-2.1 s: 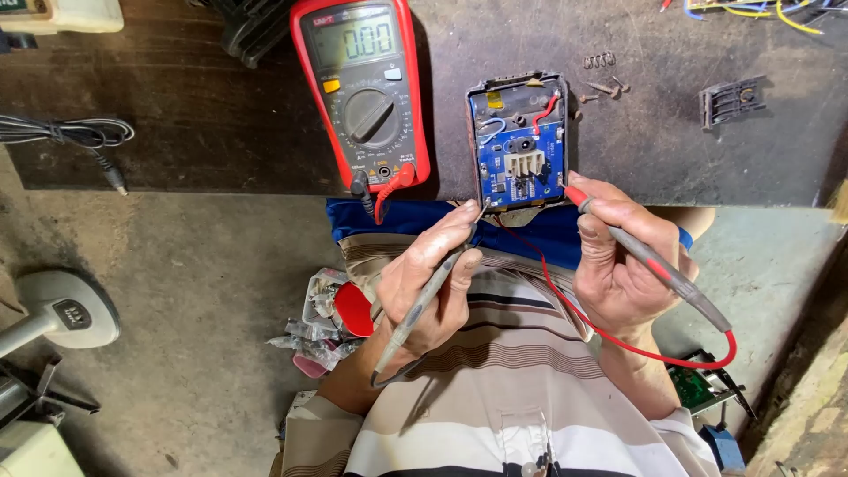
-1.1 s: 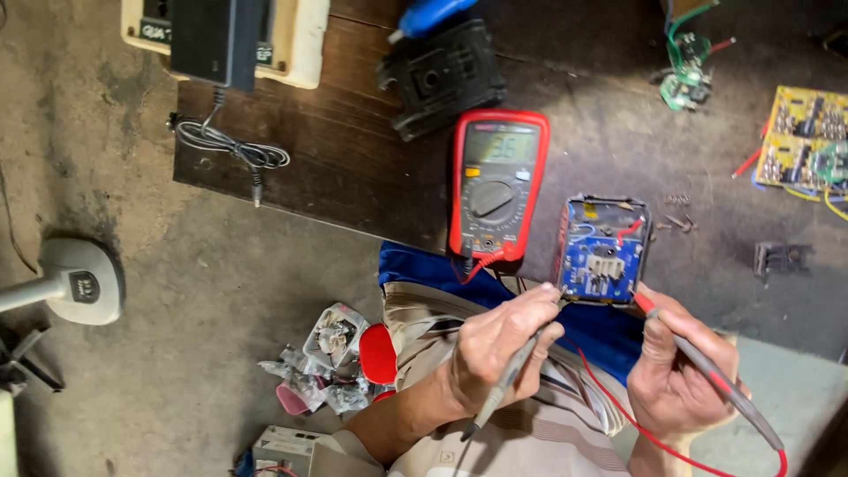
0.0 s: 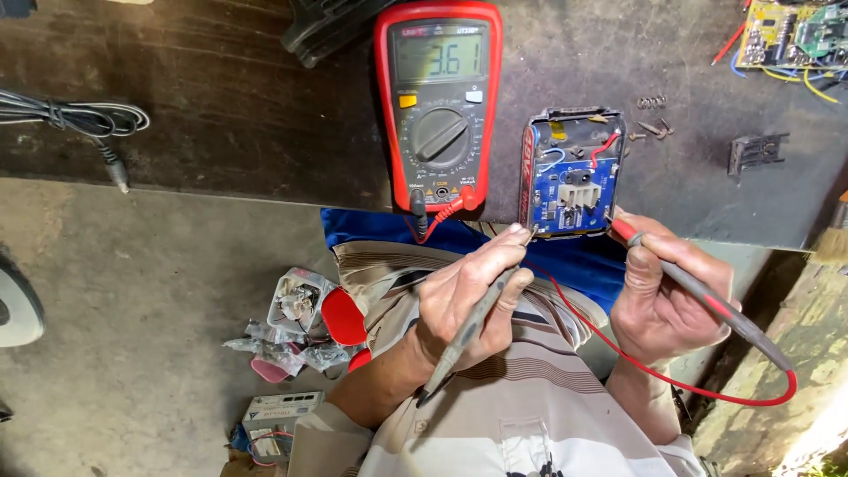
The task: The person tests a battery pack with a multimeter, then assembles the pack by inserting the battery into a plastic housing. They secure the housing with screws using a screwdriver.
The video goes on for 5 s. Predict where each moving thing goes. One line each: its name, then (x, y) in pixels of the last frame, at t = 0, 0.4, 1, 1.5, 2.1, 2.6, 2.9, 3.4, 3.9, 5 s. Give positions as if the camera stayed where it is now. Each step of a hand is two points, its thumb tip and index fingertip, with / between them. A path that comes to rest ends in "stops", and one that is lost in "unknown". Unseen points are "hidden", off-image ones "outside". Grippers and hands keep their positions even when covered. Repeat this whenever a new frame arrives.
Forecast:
red digital multimeter: (439, 106) (439, 106) (439, 106) (439, 106) (439, 106) (439, 106) (439, 106) (439, 106) (443, 117) (469, 102)
black multimeter probe: (470, 325) (473, 324) (473, 324) (476, 329) (475, 336) (483, 335) (485, 338) (612, 333) (533, 286) (584, 258)
red multimeter probe: (700, 291) (699, 292) (699, 289) (700, 294) (699, 292) (705, 292) (706, 290) (619, 329) (553, 278) (569, 268)
left hand: (523, 274)/(520, 248) (524, 274)/(520, 246) (527, 272)/(521, 247) (524, 278)/(521, 251) (519, 280)/(514, 255) (527, 280)/(525, 255) (534, 283)/(527, 257) (607, 385)/(639, 355) (477, 157)/(458, 153) (559, 153)/(549, 122)
right hand: (640, 245)/(657, 242) (641, 248)/(656, 240) (644, 243)/(654, 239) (642, 246)/(656, 241) (638, 247)/(661, 241) (640, 243)/(661, 238) (649, 247)/(658, 240) (619, 338)/(589, 296) (532, 281)/(515, 283) (575, 248)/(592, 217)

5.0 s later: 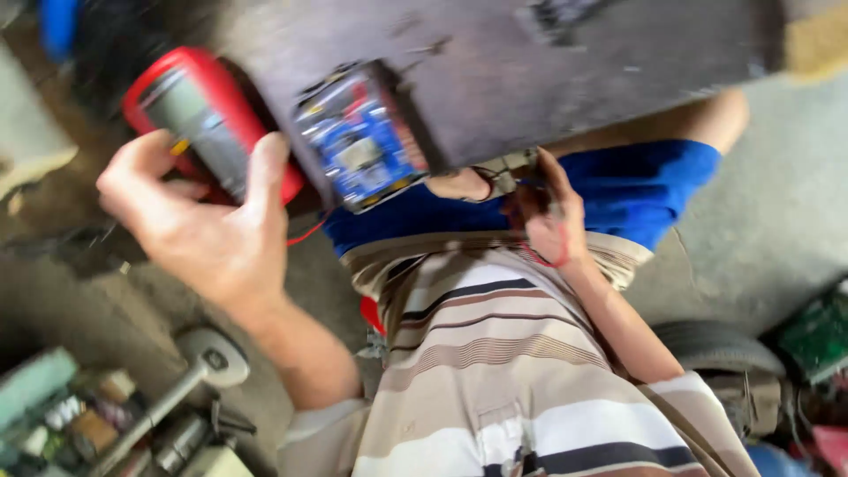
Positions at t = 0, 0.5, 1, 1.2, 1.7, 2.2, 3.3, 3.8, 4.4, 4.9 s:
red digital multimeter: (212, 135) (286, 277) hidden hidden hidden hidden hidden hidden hidden hidden
battery pack with blue circuit board: (360, 136) (360, 136) (360, 136) (360, 136) (360, 136) (365, 149) (292, 117) (303, 119) (321, 132) (321, 132)
black plastic housing cover: (128, 92) (128, 92) (128, 92) (128, 92) (128, 92) (128, 92) (128, 92) (128, 92) (128, 92) (144, 111)
bunch of small screws: (421, 53) (421, 53) (421, 53) (421, 53) (421, 53) (421, 53) (411, 74) (419, 72) (430, 69) (430, 69)
left hand: (272, 143)/(171, 142) (350, 317)/(285, 300) (566, 129)/(537, 134) (557, 130)/(535, 142) (459, 257)/(445, 234) (379, 210)/(279, 108) (328, 153)/(205, 115) (341, 165)/(208, 113) (205, 162)/(123, 143) (163, 155)/(47, 117)
right hand: (523, 190)/(534, 149) (594, 143)/(594, 129) (576, 74)/(575, 69) (594, 73)/(593, 72) (618, 124)/(616, 130) (487, 186)/(480, 187) (374, 95)/(404, 43) (390, 75)/(396, 62) (420, 70)/(432, 50) (465, 83)/(457, 61)

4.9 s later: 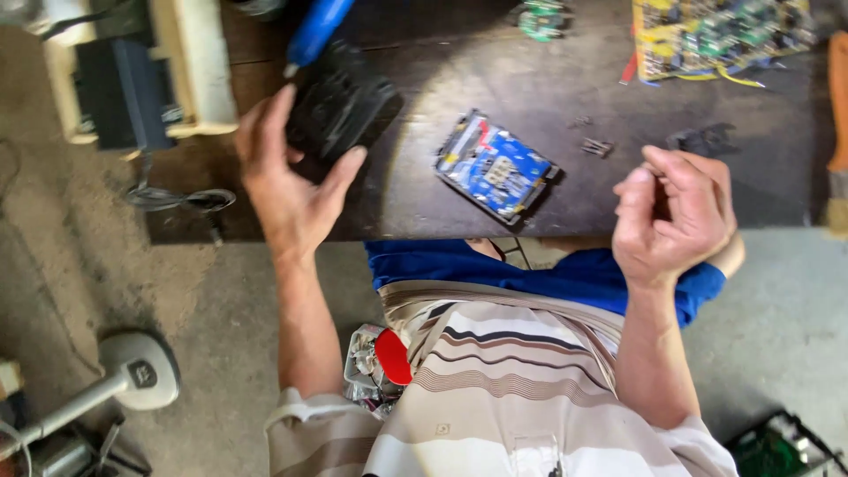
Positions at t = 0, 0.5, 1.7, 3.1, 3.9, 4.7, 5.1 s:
black plastic housing cover: (339, 109) (338, 149) (382, 219) (483, 271) (409, 255) (383, 222) (380, 202)
small black plastic latch: (702, 140) (702, 140) (556, 273) (485, 301) (420, 285) (391, 254) (382, 234)
left hand: (359, 149)/(289, 91) (347, 220)/(328, 157) (384, 283)/(409, 207) (462, 317)/(481, 249) (435, 304)/(411, 245) (399, 277)/(383, 222) (387, 254)/(372, 203)
right hand: (650, 168)/(651, 151) (707, 204)/(704, 202) (583, 294)/(573, 271) (494, 312)/(493, 312) (599, 240)/(604, 241) (584, 130)/(585, 111) (554, 116)/(561, 120)

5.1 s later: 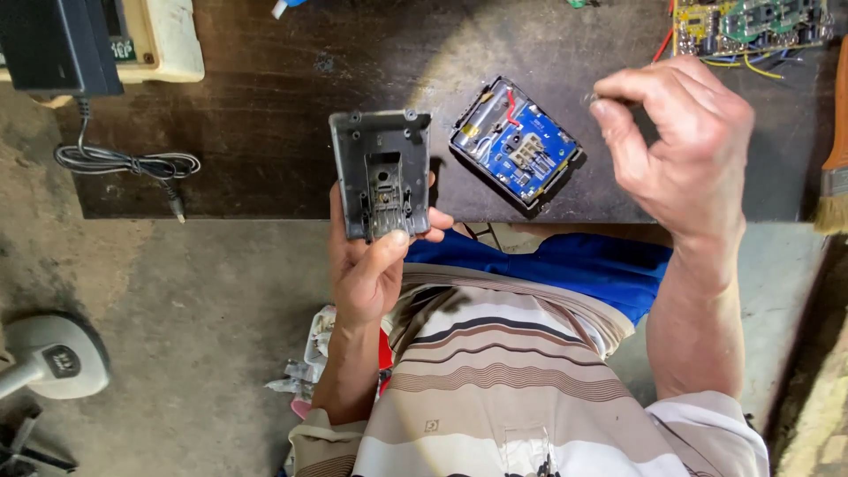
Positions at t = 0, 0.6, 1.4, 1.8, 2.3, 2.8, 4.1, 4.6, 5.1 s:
battery pack with blue circuit board: (517, 144) (517, 144) (517, 144) (517, 144) (517, 144) (517, 144) (524, 149) (582, 185) (584, 187)
black plastic housing cover: (382, 175) (375, 166) (371, 164) (366, 165) (371, 160) (372, 160) (392, 139) (456, 116) (514, 148)
small black plastic latch: (387, 212) (375, 202) (369, 203) (363, 204) (368, 202) (367, 200) (398, 182) (453, 159) hidden
small metal coil spring: (592, 99) (481, 126) (472, 131) (482, 132) (490, 126) (503, 125) (505, 134) (551, 183) (536, 198)
left hand: (398, 234)/(381, 176) (382, 224)/(373, 165) (376, 226)/(366, 161) (366, 227)/(360, 162) (373, 227)/(362, 162) (371, 226)/(365, 162) (331, 177)/(427, 148) (410, 154)/(455, 114) (485, 208)/(488, 127)
right hand: (597, 89)/(604, 94) (498, 113)/(486, 115) (485, 119)/(479, 118) (504, 118)/(492, 110) (506, 104)/(504, 86) (513, 115)/(530, 99) (514, 195)/(589, 142) (615, 235)/(646, 147) (625, 189)/(610, 114)

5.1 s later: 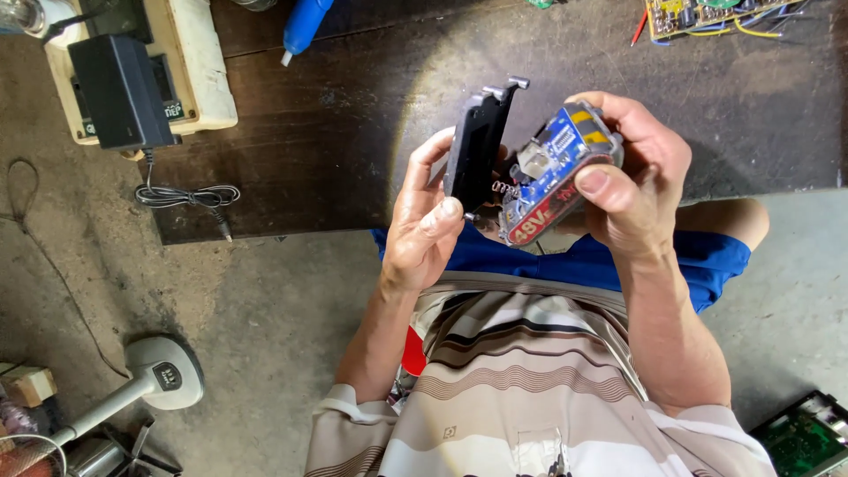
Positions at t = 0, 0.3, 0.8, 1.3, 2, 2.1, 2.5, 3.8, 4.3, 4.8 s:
battery pack with blue circuit board: (559, 175) (538, 171) (621, 116) (579, 117) (573, 110) (574, 110) (586, 119) (557, 145) (564, 171) (587, 147)
black plastic housing cover: (478, 146) (487, 148) (553, 124) (533, 113) (529, 104) (531, 107) (538, 126) (515, 154) (550, 116) (522, 115)
small metal coil spring: (505, 189) (493, 185) (565, 181) hidden hidden hidden hidden hidden hidden (547, 153)
left hand: (452, 202)/(459, 131) (459, 208)/(468, 132) (519, 190)/(538, 115) (514, 169)/(532, 109) (538, 162)/(533, 112) (546, 164)/(532, 107) (571, 198)/(527, 122) (545, 219)/(503, 128) (526, 211)/(548, 82) (510, 225)/(502, 73)
right hand: (583, 170)/(576, 102) (559, 151)/(554, 103) (641, 62)/(668, 97) (578, 68)/(575, 65) (555, 63)/(586, 79) (560, 76)/(618, 98) (576, 123)/(583, 39) (548, 146)/(555, 72) (583, 169)/(557, 80) (611, 190)/(635, 96)

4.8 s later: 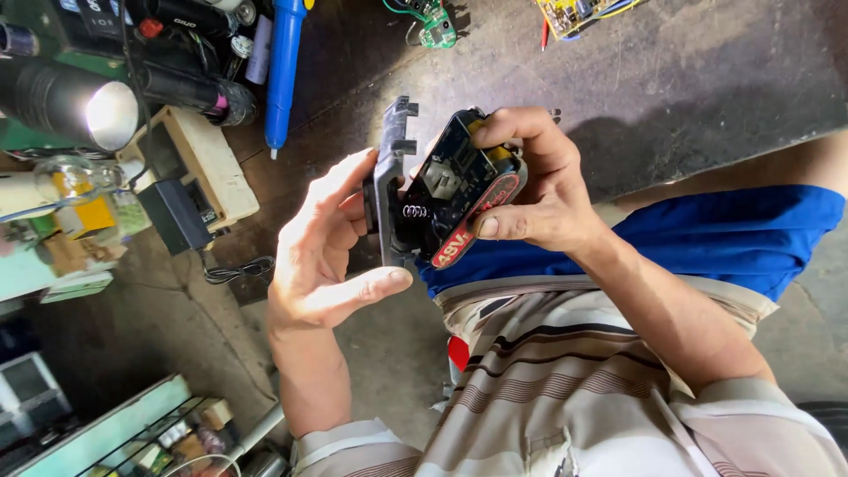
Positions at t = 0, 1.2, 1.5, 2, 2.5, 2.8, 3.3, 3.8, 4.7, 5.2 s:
battery pack with blue circuit board: (466, 189) (498, 179) (504, 179) (499, 193) (516, 164) (530, 131) (519, 133) (521, 146) (490, 220) (442, 213)
black plastic housing cover: (390, 186) (451, 162) (457, 158) (461, 173) (464, 139) (463, 111) (453, 111) (453, 122) (478, 190) (441, 225)
small black plastic latch: hidden hidden hidden hidden hidden hidden hidden hidden (440, 200) (428, 237)
small metal coil spring: (416, 212) hidden hidden hidden (470, 176) hidden hidden hidden hidden hidden
left hand: (402, 278)/(366, 156) (451, 239)/(425, 148) (439, 228)/(424, 163) (429, 243)/(430, 175) (420, 206)/(448, 144) (430, 183)/(453, 115) (430, 183)/(438, 113) (430, 197)/(430, 123) (459, 256)/(436, 195) (427, 262)/(428, 237)
right hand: (485, 229)/(489, 139) (497, 194)/(517, 107) (509, 194)/(521, 105) (503, 210)/(515, 121) (510, 185)/(546, 88) (526, 135)/(559, 54) (518, 136)/(545, 48) (520, 150)/(555, 67) (502, 250)/(557, 147) (468, 222)/(462, 168)

